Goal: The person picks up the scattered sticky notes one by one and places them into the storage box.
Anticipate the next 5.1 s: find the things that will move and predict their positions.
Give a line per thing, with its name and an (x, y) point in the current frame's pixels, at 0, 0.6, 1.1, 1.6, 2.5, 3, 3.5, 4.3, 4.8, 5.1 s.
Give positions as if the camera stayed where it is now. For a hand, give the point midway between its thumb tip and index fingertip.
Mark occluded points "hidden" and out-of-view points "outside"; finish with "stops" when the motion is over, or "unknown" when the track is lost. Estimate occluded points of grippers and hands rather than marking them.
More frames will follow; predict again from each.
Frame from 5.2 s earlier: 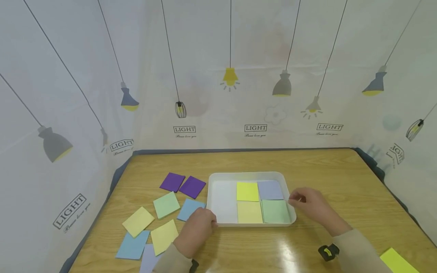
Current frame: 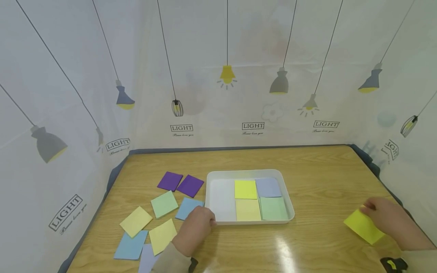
bright yellow sticky note pad: (364, 225) (350, 217) (336, 210) (323, 204) (297, 193) (280, 192) (267, 189) (246, 189) stops
right hand: (357, 205) (343, 198) (329, 191) (315, 187) (288, 179) (272, 178) (259, 177) (241, 179) (238, 180) (237, 178)

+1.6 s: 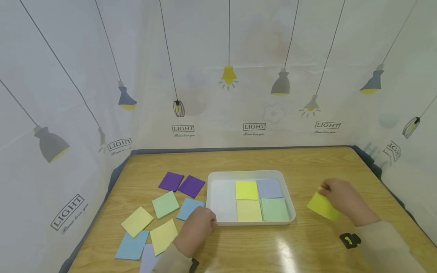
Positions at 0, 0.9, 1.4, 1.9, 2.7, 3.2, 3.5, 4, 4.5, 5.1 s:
bright yellow sticky note pad: (324, 205) (299, 194) (281, 193) (268, 190) (247, 190) stops
right hand: (316, 188) (289, 180) (273, 179) (260, 178) (242, 180) (239, 181) (238, 178) (239, 177) (238, 179) (241, 176)

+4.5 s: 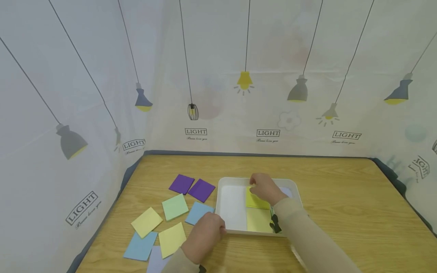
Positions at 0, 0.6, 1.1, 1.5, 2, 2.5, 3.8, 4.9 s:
left hand: (225, 228) (224, 227) (225, 227) (224, 226) (224, 227) (225, 227) (213, 196) (201, 185)
right hand: (250, 185) (253, 183) (261, 191) (266, 195) (278, 208) (290, 232) stops

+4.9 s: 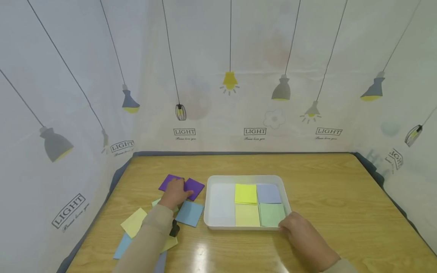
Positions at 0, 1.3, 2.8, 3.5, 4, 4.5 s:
dark purple sticky note pad: (192, 189) (194, 187) (211, 189) (218, 201) (222, 211) (222, 215)
left hand: (191, 184) (189, 179) (206, 180) (217, 189) (221, 197) (221, 201)

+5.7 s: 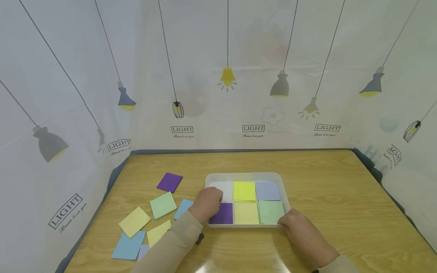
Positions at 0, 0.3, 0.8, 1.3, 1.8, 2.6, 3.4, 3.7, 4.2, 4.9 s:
dark purple sticky note pad: (169, 182) (169, 182) (169, 182) (169, 182) (169, 182) (169, 182) (171, 181) (172, 180) (176, 179) (184, 176)
left hand: (220, 200) (220, 195) (209, 183) (192, 181) (181, 179) (171, 182) (169, 181) (170, 179) (172, 170) (183, 169)

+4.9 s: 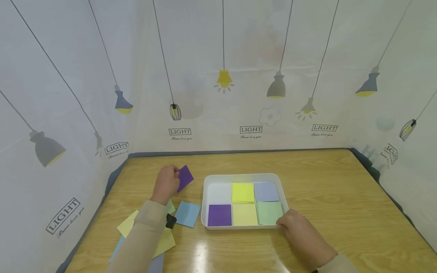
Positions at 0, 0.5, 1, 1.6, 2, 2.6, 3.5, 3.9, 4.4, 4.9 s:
dark purple sticky note pad: (182, 178) (192, 178) (206, 187) (216, 204) (219, 212) stops
left hand: (181, 171) (189, 168) (203, 176) (216, 191) (220, 199) (221, 202) (221, 201) (215, 194) (199, 196) (195, 207)

